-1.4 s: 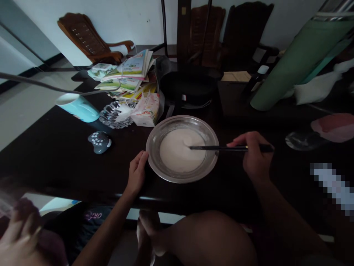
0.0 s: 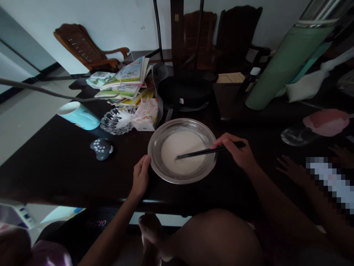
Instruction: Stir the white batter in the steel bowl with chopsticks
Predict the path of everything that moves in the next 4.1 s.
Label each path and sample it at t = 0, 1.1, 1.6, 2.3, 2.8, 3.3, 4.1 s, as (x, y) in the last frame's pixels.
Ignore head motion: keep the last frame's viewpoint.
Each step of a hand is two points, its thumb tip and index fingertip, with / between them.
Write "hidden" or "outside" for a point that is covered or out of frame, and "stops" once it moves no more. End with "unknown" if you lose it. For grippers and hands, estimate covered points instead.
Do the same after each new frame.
pair of black chopsticks: (211, 151) (213, 152) (230, 147) (223, 146) (226, 151) (213, 150) (225, 147)
right hand: (224, 138)/(217, 146) (226, 139)/(218, 148) (242, 132)/(230, 143) (233, 137)/(222, 143) (238, 134)/(225, 145) (224, 143)/(215, 149) (237, 134)/(225, 142)

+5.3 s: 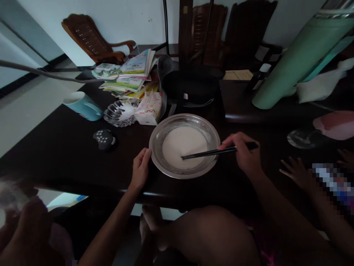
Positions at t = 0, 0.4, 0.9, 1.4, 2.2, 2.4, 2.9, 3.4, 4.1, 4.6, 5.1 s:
pair of black chopsticks: (220, 151) (214, 151) (226, 141) (221, 150) (219, 143) (222, 149) (221, 141) (228, 149) (227, 149) (216, 145) (230, 146)
left hand: (152, 149)/(151, 160) (152, 149)/(151, 160) (152, 150)/(152, 157) (151, 149)/(154, 143) stops
right hand: (234, 135)/(223, 144) (230, 137)/(220, 143) (238, 132)/(225, 140) (235, 134)/(224, 144) (230, 136)/(220, 143) (236, 133)/(224, 142) (232, 134)/(221, 141) (241, 130)/(229, 142) (241, 131)/(227, 140) (227, 137)/(218, 144) (243, 130)/(228, 140)

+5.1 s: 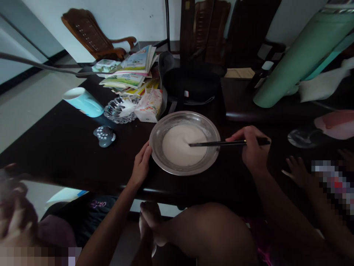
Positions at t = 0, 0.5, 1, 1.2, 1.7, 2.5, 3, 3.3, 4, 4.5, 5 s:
pair of black chopsticks: (230, 143) (213, 146) (228, 144) (214, 143) (226, 147) (212, 148) (220, 141) (212, 145) (213, 149) (223, 139) (228, 145)
right hand: (242, 127)/(227, 138) (227, 134)/(218, 142) (241, 128)/(228, 137) (226, 136)/(216, 142) (238, 129)/(225, 140) (225, 137)/(217, 144) (229, 134)/(220, 140) (221, 142)/(214, 146) (227, 136)/(218, 144) (233, 130)/(222, 137) (240, 128)/(226, 138)

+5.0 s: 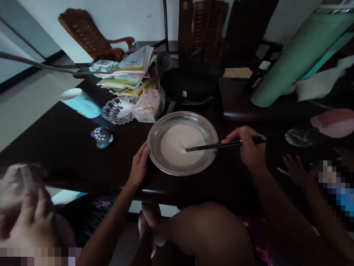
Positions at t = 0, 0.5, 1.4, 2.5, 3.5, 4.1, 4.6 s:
pair of black chopsticks: (226, 145) (209, 146) (230, 143) (224, 147) (229, 143) (211, 145) (229, 142)
right hand: (237, 128)/(224, 138) (219, 140)/(211, 143) (243, 127)/(227, 139) (235, 130)/(222, 142) (242, 129)/(227, 138) (223, 136)/(214, 143) (238, 129)/(225, 138)

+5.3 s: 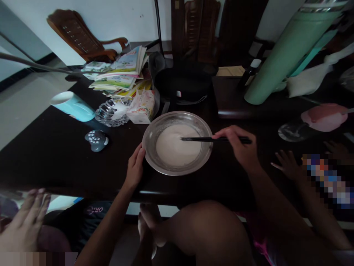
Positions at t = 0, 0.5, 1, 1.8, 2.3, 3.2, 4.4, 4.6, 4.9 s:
pair of black chopsticks: (216, 140) (219, 145) (205, 142) (214, 139) (223, 144) (207, 142) (218, 140) (204, 144) (212, 148)
right hand: (225, 130)/(215, 138) (229, 126)/(218, 137) (215, 137)/(208, 143) (222, 132)/(212, 139) (235, 124)/(222, 137) (216, 135)/(207, 142) (227, 128)/(215, 135) (217, 135)/(208, 141) (223, 130)/(212, 140)

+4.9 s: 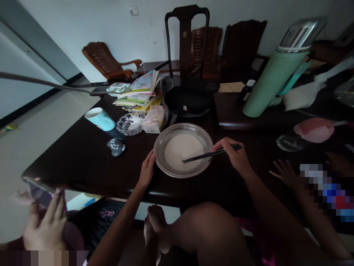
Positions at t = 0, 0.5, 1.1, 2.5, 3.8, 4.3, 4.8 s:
pair of black chopsticks: (212, 154) (206, 147) (214, 138) (202, 142) (215, 139) (202, 141) (216, 136)
right hand: (221, 139)/(212, 148) (214, 144)/(208, 148) (221, 116)/(218, 130) (214, 126)/(209, 134) (219, 121)/(213, 126) (212, 126)/(208, 129) (222, 120)/(216, 124)

